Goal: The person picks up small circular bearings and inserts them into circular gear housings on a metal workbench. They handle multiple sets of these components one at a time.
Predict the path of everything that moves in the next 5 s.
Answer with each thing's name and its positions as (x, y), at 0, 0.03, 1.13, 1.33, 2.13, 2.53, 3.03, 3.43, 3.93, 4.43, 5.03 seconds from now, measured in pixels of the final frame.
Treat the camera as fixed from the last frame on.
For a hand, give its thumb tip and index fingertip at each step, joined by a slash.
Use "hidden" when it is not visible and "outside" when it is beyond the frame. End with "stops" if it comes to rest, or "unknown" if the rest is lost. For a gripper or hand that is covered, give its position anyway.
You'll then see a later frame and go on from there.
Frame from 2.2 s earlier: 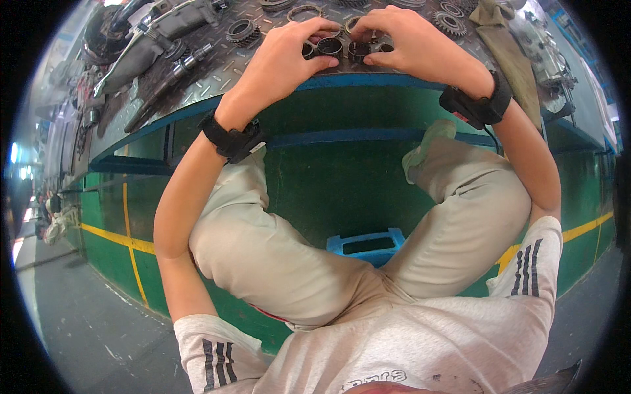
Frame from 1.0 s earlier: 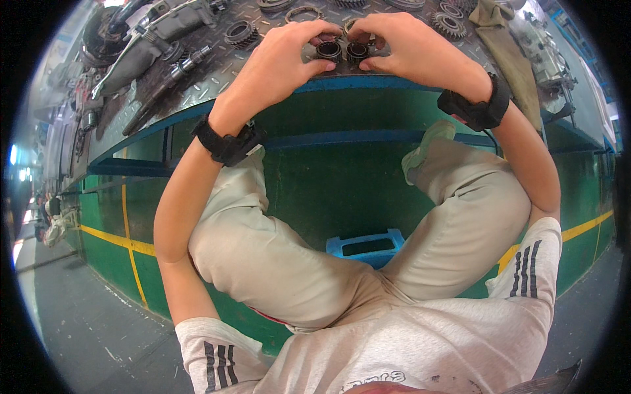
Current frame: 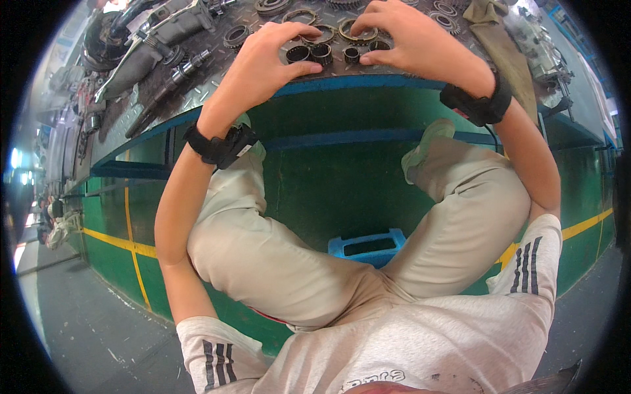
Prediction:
large needle roller bearing: (298, 54) (300, 54) (298, 57) (301, 55) (321, 53) (321, 53) (321, 53) (322, 46) (301, 53) (305, 58) (305, 58)
small needle roller bearing: (320, 53) (320, 53) (298, 52) (301, 51) (294, 55) (302, 28) (315, 41) (327, 56) (327, 56) (301, 28) (299, 46)
large dark needle roller bearing: (380, 47) (381, 48) (379, 51) (383, 48) (353, 53) (353, 53) (353, 53) (352, 48) (378, 48) stops
smallest needle roller bearing: (352, 55) (352, 55) (378, 45) (383, 45) (374, 37) (370, 32) (351, 48) (352, 50) (352, 52) (374, 26) (375, 45)
left hand: (313, 63)/(316, 29) (316, 63)/(321, 30) (299, 62)/(305, 31) (299, 63)/(307, 31) (307, 60)/(311, 27) (311, 41)/(315, 14) (323, 55)/(326, 27) (324, 57)/(325, 18) (304, 64)/(307, 30) (311, 41)/(315, 16) (300, 55)/(304, 30)
right hand: (366, 51)/(356, 30) (363, 55)/(354, 35) (383, 54)/(384, 36) (385, 56)/(379, 33) (371, 51)/(360, 33) (376, 42)/(367, 28) (364, 57)/(355, 41) (354, 55)/(341, 32) (379, 60)/(367, 38) (368, 41)/(369, 26) (377, 55)/(377, 34)

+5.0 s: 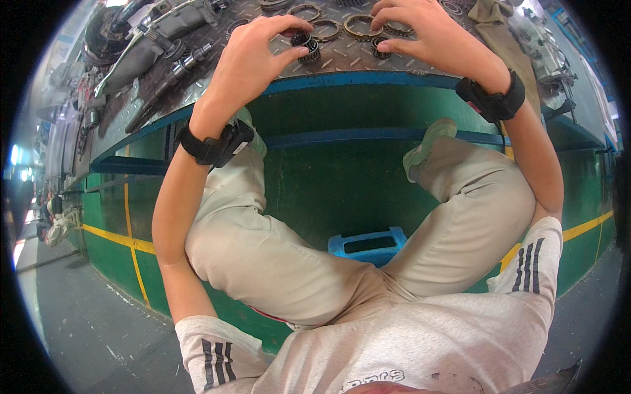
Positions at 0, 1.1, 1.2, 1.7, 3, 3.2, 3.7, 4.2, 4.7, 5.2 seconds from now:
large needle roller bearing: (310, 54) (304, 30) (306, 27) (327, 50) (303, 17) (302, 47) (306, 52) (306, 52) (298, 29) (324, 37)
small needle roller bearing: (303, 41) (305, 56) (305, 56) (303, 49) (328, 51) (328, 51) (301, 23) (305, 46) stops
large dark needle roller bearing: (382, 49) (380, 42) (385, 32) (355, 50) (371, 19) (377, 45) (376, 49) (376, 49) (379, 24) (357, 50)
smallest needle roller bearing: (380, 41) (379, 49) (379, 49) (380, 44) (353, 50) (353, 50) (373, 23) (375, 42) stops
left hand: (304, 50)/(307, 25) (308, 46)/(312, 12) (312, 43)/(315, 10) (309, 62)/(317, 28) (309, 38)/(303, 6) (309, 58)/(310, 27) (315, 35)/(311, 14) (311, 59)/(313, 31) (304, 47)/(306, 14) (331, 50)/(329, 22)
right hand: (381, 52)/(381, 31) (387, 52)/(379, 33) (388, 49)/(379, 30) (380, 53)/(372, 34) (374, 32)/(371, 12) (381, 56)/(376, 37) (376, 35)/(375, 21) (385, 47)/(385, 31) (381, 39)/(383, 21) (374, 50)/(362, 27)

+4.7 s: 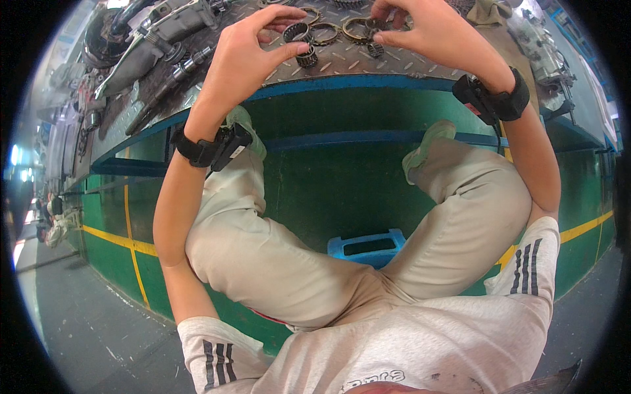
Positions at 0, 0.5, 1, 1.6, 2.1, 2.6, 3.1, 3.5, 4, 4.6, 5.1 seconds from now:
large needle roller bearing: (297, 33) (323, 41) (326, 54) (326, 54) (328, 44) (291, 49) (295, 53) (295, 53) (295, 29) (325, 51) (325, 51)
small needle roller bearing: (307, 58) (307, 58) (295, 53) (318, 39) (328, 53) (328, 53) (292, 27) (292, 43) (297, 55) (294, 39) (323, 41)
large dark needle roller bearing: (378, 28) (356, 53) (352, 56) (352, 56) (355, 47) (382, 46) (382, 52) (382, 52) (368, 28) (353, 54) (353, 54)
smallest needle roller bearing: (375, 50) (375, 50) (368, 40) (358, 44) (354, 50) (350, 55) (376, 31) (379, 44) (381, 51) (382, 40) (354, 47)
left hand: (303, 51)/(305, 17) (330, 54)/(328, 25) (308, 62)/(313, 33) (331, 54)/(333, 29) (330, 59)/(334, 30) (302, 58)/(300, 30) (300, 37)/(301, 12) (298, 52)/(299, 28) (302, 45)/(304, 12) (303, 50)/(309, 20) (330, 53)/(336, 24)
right hand: (380, 42)/(382, 25) (373, 53)/(361, 31) (375, 46)/(365, 29) (365, 54)/(351, 41) (360, 57)/(347, 36) (377, 53)/(363, 29) (381, 44)/(375, 30) (384, 54)/(383, 38) (375, 41)/(369, 18) (379, 51)/(375, 33) (362, 55)/(350, 36)

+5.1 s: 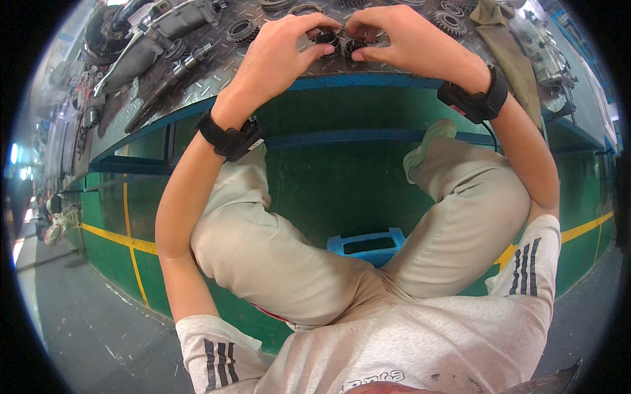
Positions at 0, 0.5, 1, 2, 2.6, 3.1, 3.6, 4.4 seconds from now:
large needle roller bearing: (329, 49) (291, 23) (309, 49) (313, 54) (313, 54) (305, 40) (313, 50) (320, 45)
small needle roller bearing: (325, 38) (334, 46) (334, 46) (309, 38) (313, 47) (310, 47) (312, 45) (300, 47)
large dark needle roller bearing: (356, 51) (383, 18) (381, 43) (387, 51) (387, 51) (392, 39) (370, 42) (358, 56)
smallest needle roller bearing: (357, 44) (356, 51) (356, 51) (388, 40) (389, 46) (396, 47) (396, 47) (383, 43)
left hand: (332, 50)/(339, 21) (301, 39)/(300, 8) (331, 55)/(333, 23) (319, 49)/(321, 24) (318, 60)/(318, 28) (310, 54)/(312, 20) (312, 56)/(315, 23) (326, 53)/(331, 21)
right hand: (365, 53)/(353, 33) (385, 40)/(376, 18) (369, 53)/(349, 36) (396, 44)/(396, 34) (400, 54)/(394, 31) (394, 43)/(389, 21) (394, 39)/(371, 16) (389, 49)/(386, 36)

